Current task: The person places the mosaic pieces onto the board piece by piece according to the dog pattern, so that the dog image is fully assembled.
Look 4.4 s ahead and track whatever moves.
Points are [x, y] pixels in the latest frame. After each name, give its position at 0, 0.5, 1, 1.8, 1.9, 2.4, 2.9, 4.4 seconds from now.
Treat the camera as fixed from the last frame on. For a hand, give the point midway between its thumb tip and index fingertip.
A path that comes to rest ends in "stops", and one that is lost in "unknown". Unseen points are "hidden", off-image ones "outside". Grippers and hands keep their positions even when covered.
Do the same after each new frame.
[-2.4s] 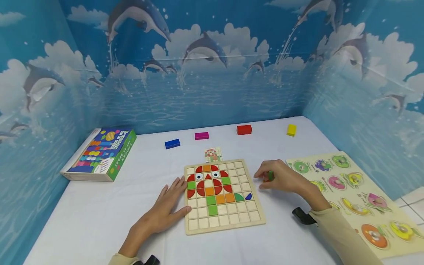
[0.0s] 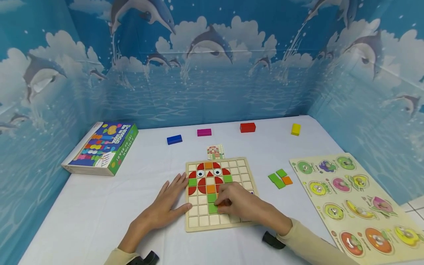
orange square tile: [287, 180] [287, 180] [287, 181] [287, 181] [289, 181] [277, 179] [240, 198] [233, 207]
right hand: [222, 209] [246, 185] [280, 177] [294, 183] [294, 182] [283, 179] [247, 195] [244, 190]

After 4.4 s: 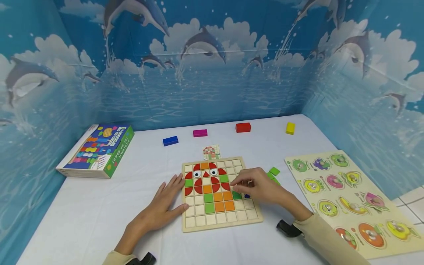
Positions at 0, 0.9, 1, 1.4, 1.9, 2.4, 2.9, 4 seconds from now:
green square tile: [274, 171] [275, 172] [276, 173] [281, 179] [282, 180] [253, 191] [239, 202] [239, 204]
right hand: [239, 189] [276, 171] [276, 172] [279, 176] [286, 183] [258, 189] [242, 201] [252, 195]

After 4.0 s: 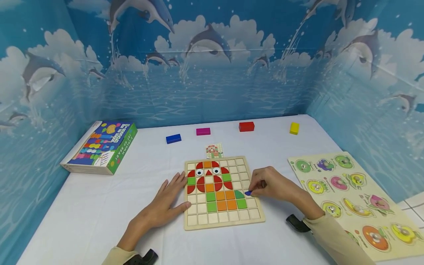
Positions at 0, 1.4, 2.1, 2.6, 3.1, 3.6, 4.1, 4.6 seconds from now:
green square tile: hidden hidden [270, 176] [268, 178] [264, 179] [223, 210] [217, 216] [213, 219]
right hand: [255, 194] [256, 193] [275, 176] [275, 180] [271, 179] [232, 207] [223, 215] [220, 217]

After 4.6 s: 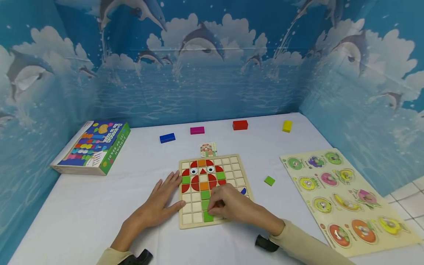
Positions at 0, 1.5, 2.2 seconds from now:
green square tile: [270, 180] [269, 180] [256, 187]
right hand: [215, 214] [272, 182] [263, 185]

